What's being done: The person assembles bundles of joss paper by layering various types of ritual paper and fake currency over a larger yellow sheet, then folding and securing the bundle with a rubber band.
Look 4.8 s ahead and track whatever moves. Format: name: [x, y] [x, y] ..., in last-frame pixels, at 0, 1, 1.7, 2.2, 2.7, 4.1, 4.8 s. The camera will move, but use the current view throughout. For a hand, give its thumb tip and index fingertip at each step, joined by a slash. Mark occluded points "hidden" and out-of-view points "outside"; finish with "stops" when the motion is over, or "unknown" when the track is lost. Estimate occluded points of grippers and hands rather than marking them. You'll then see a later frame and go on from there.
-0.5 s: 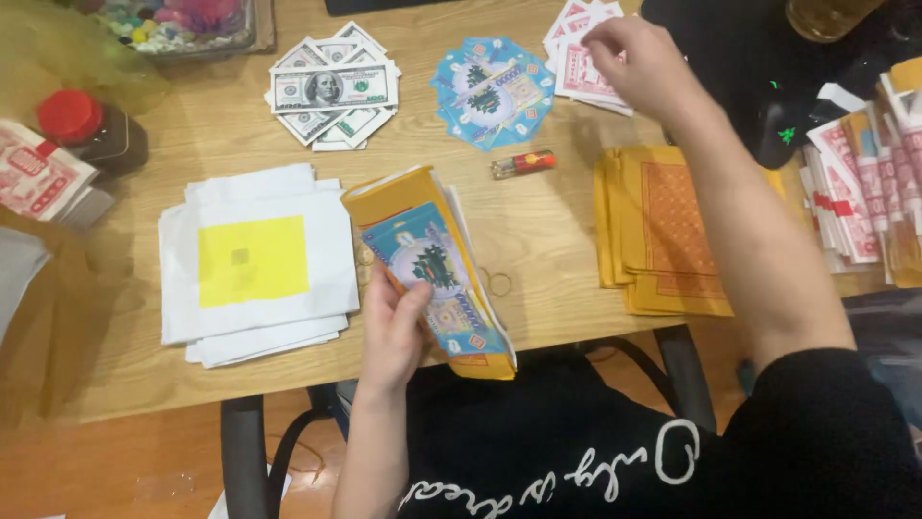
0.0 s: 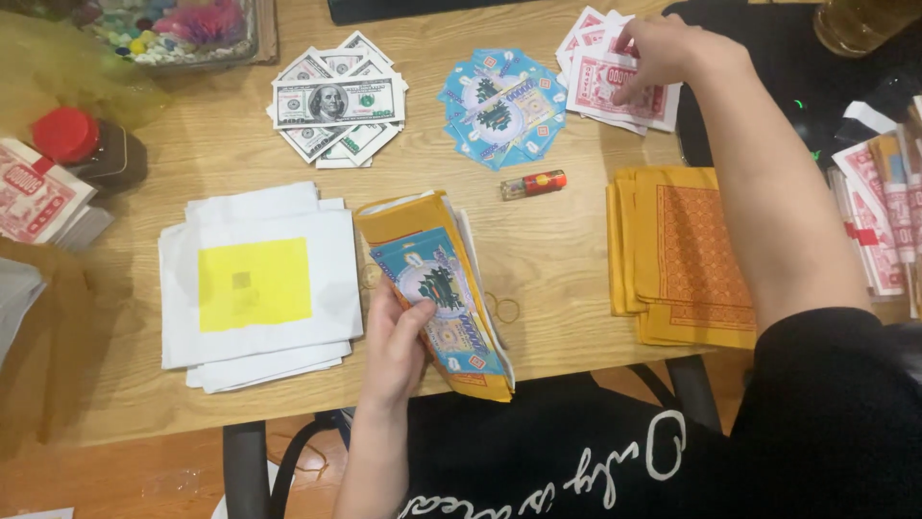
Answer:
folded yellow joss paper bundle with blue note: [435, 296] [478, 270] [428, 269] [457, 282] [292, 338] [437, 341] [436, 337]
red and white joss note: [622, 89] [535, 269] [461, 271] [481, 297] [318, 340] [446, 345] [451, 350]
left hand: [428, 301]/[418, 266] [458, 269]/[452, 226] [443, 269]/[395, 232] [466, 295]/[422, 249] [263, 339]/[260, 301] [428, 321]/[434, 303] [422, 330]/[420, 287]
right hand: [612, 107]/[619, 50] [518, 252]/[494, 250] [476, 353]/[472, 230] [481, 295]/[492, 260] [426, 298]/[421, 267] [477, 318]/[465, 308] [555, 325]/[521, 287]

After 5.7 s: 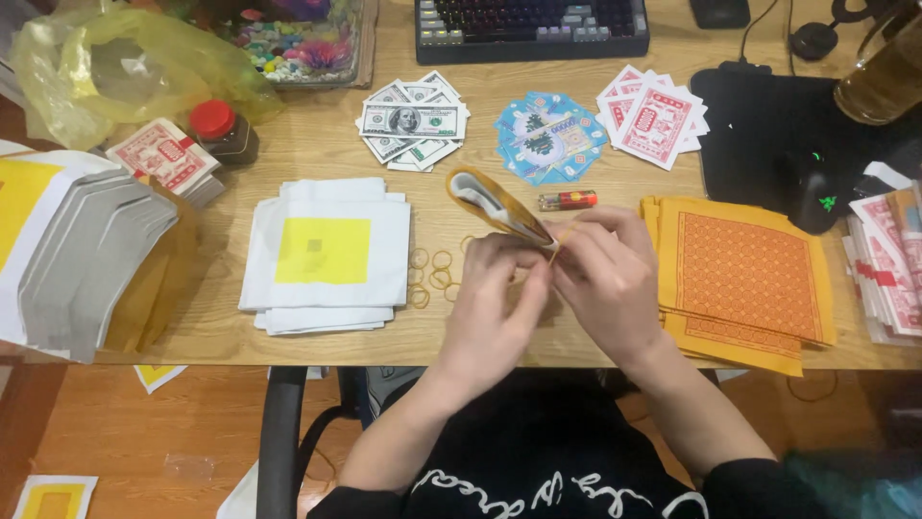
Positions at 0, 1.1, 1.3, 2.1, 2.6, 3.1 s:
folded yellow joss paper bundle with blue note: [507, 223] [579, 190] [601, 205] [577, 244] [533, 254] [552, 259]
red and white joss note: hidden [572, 207] [587, 229] [579, 268] [546, 268] [561, 272]
thin yellow rubber band: [555, 248] [571, 204] [584, 226] [573, 266] [541, 268] [557, 271]
left hand: [549, 267]/[541, 280] [505, 235]/[501, 184] [517, 245]/[517, 186] [544, 248]/[541, 215] [507, 232]/[512, 235] [535, 249]/[543, 239]
right hand: [544, 242]/[545, 237] [577, 215]/[576, 232] [612, 208]/[605, 243] [574, 249]/[571, 244] [557, 253]/[545, 269] [577, 254]/[561, 269]

